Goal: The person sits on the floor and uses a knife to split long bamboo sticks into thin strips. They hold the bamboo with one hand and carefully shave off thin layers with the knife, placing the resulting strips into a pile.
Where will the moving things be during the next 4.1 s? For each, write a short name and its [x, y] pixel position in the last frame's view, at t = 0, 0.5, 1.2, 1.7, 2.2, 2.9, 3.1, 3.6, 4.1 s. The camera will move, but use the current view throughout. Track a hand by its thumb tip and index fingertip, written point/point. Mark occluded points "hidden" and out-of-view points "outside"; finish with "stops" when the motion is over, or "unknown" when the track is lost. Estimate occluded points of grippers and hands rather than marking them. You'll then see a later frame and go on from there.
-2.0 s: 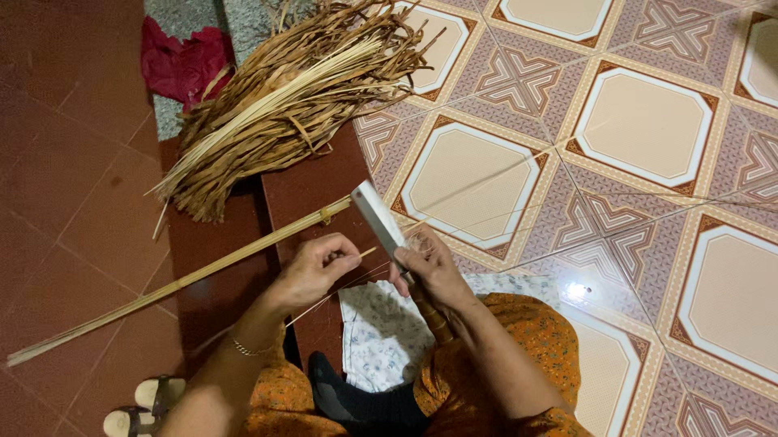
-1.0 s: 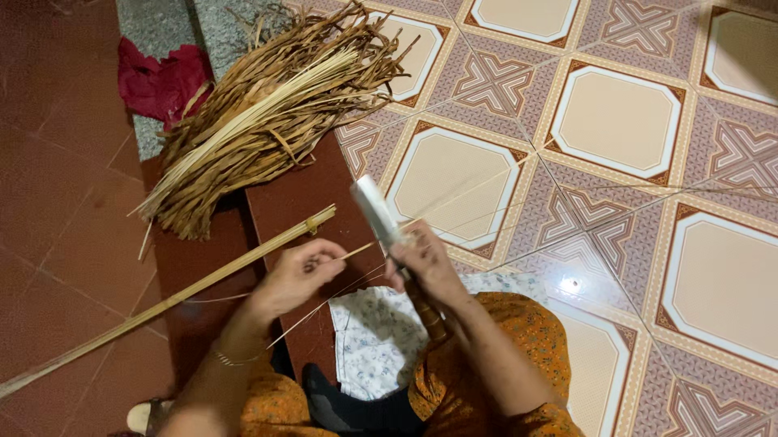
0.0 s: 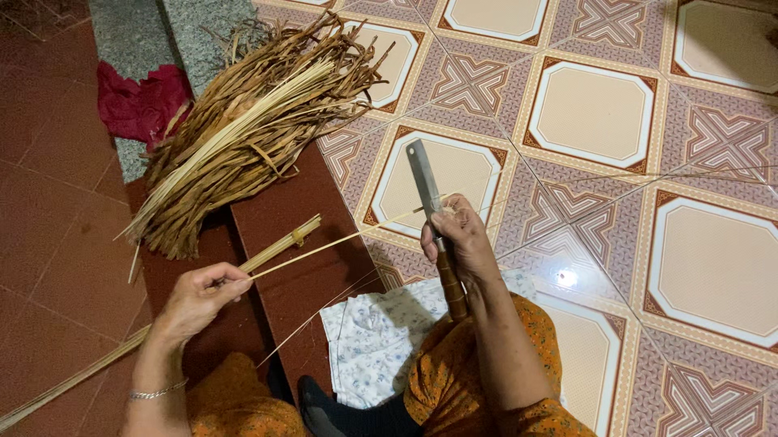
knife with wooden handle: [436, 226] [448, 219] [411, 227] [356, 258] [225, 297] [130, 328] [209, 288] [340, 245] [418, 222]
thin bamboo strip: [255, 276] [230, 283] [283, 239] [310, 241] [168, 252] [67, 319] [148, 280] [240, 255] [299, 249]
left hand: [246, 287]/[248, 288] [219, 294]/[221, 291] [282, 255]/[280, 241] [327, 239]/[325, 257] [176, 276]/[187, 279] [83, 315]/[99, 337] [151, 275]/[160, 287] [289, 228]/[290, 232] [350, 262]/[344, 262]
right hand: [434, 213]/[438, 209] [449, 205]/[454, 202] [409, 219]/[410, 201] [356, 259]/[357, 254] [298, 254]/[298, 262] [244, 285]/[237, 260] [246, 302]/[234, 281] [347, 266]/[332, 231] [429, 221]/[400, 201]

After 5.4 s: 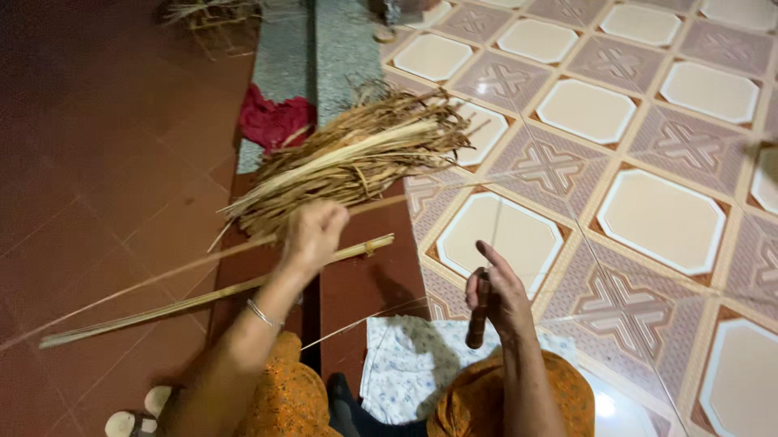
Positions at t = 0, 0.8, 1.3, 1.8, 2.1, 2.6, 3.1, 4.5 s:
knife with wooden handle: [486, 277] [428, 289] [464, 274] [477, 271] [433, 282] [470, 276] [487, 272] [467, 294]
thin bamboo strip: [304, 226] [406, 281] [393, 276] [348, 274] [390, 278] [373, 275] [359, 276] [305, 287]
left hand: [343, 209]/[344, 211] [401, 282]/[394, 283] [375, 283]/[376, 284] [333, 278]/[332, 280] [382, 284]/[385, 282] [380, 278]/[381, 280] [363, 280]/[366, 279] [389, 269]/[388, 278]
right hand: [492, 268]/[479, 243] [431, 286]/[427, 279] [466, 274]/[465, 269] [478, 271]/[478, 267] [438, 282]/[438, 278] [471, 273]/[473, 270] [485, 272]/[488, 267] [478, 274]/[454, 246]

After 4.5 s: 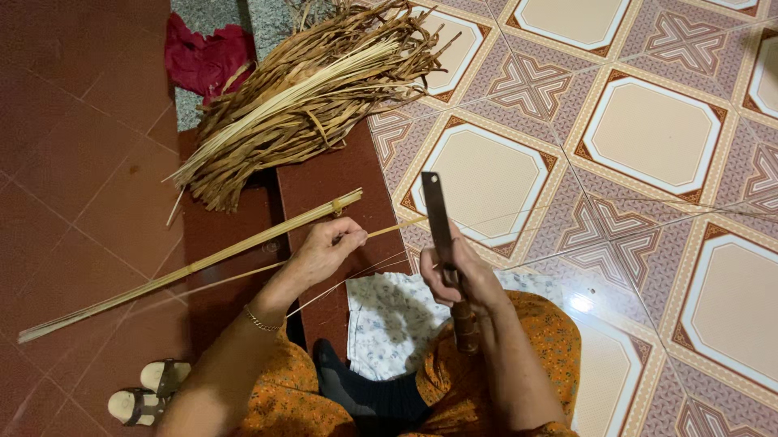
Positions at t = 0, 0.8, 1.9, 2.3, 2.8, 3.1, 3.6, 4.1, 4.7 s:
knife with wooden handle: [447, 257] [438, 266] [441, 276] [440, 277] [439, 277] [439, 278] [436, 276] [430, 276] [433, 267]
thin bamboo strip: [274, 266] [258, 260] [258, 258] [258, 260] [256, 265] [255, 266] [250, 273] [247, 284] [248, 292]
left hand: [363, 234]/[364, 243] [400, 245]/[399, 244] [409, 256]/[409, 260] [411, 255]/[410, 258] [408, 254]/[411, 257] [409, 254]/[409, 258] [408, 251]/[407, 255] [407, 252]/[406, 257] [404, 249]/[406, 250]
right hand: [456, 236]/[430, 204] [452, 246]/[421, 238] [459, 258]/[419, 250] [459, 258]/[420, 249] [456, 258]/[420, 256] [455, 259]/[420, 251] [452, 254]/[418, 253] [446, 254]/[413, 244] [450, 246]/[414, 242]

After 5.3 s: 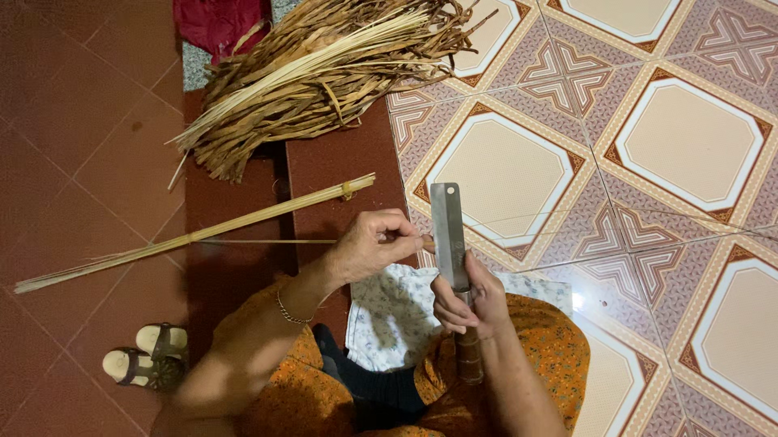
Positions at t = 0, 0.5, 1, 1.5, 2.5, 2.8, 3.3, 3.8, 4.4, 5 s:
knife with wooden handle: [455, 273] [447, 276] [441, 272] [448, 264] [446, 263] [450, 257] [436, 261] [459, 249] [485, 267] [492, 319]
thin bamboo strip: [261, 242] [260, 252] [260, 264] [264, 265] [269, 273] [266, 243] [260, 248] [265, 261] [288, 246] [293, 274]
left hand: [420, 243]/[419, 244] [420, 245]/[421, 248] [420, 244]/[419, 248] [419, 239]/[421, 239] [424, 242]/[423, 246] [427, 236]/[415, 236] [434, 241]/[397, 250] [406, 234]/[399, 246] [416, 253]/[424, 256] [407, 398]/[409, 394]
right hand: [473, 250]/[430, 247] [465, 251]/[429, 255] [459, 248]/[427, 246] [469, 240]/[433, 239] [463, 237]/[428, 242] [469, 236]/[436, 238] [459, 239]/[430, 242] [476, 224]/[445, 239] [512, 246]/[461, 244] [522, 377]/[468, 402]

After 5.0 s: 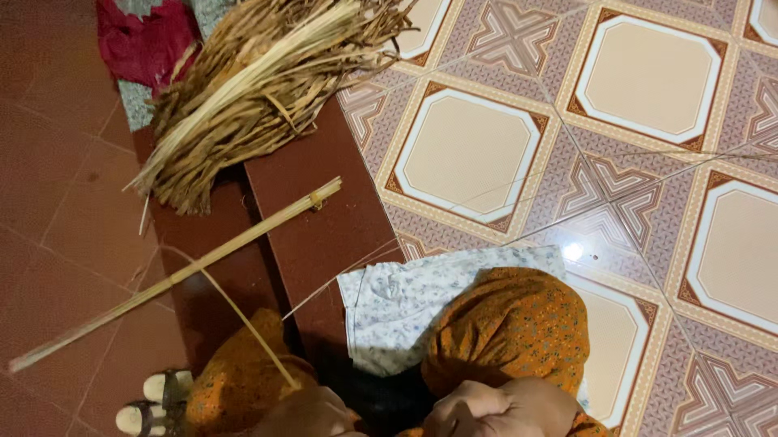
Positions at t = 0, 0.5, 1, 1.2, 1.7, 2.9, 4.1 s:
knife with wooden handle: [461, 310] [476, 362] [449, 264] [450, 246] [479, 349] [473, 210] [432, 234]
thin bamboo strip: [237, 312] [251, 297] [278, 294] [283, 282] [301, 311] [332, 228] [324, 219]
left hand: [369, 421]/[373, 413] [379, 427]/[371, 416] [355, 391]/[353, 378] [363, 364]/[361, 363] [388, 333]/[376, 320] [378, 255]/[378, 252] [372, 233]/[373, 231]
right hand: [499, 363]/[448, 400] [508, 346]/[450, 370] [473, 235]/[421, 258] [467, 212]/[420, 230] [517, 354]/[440, 318] [489, 179]/[447, 187] [439, 198]/[443, 249]

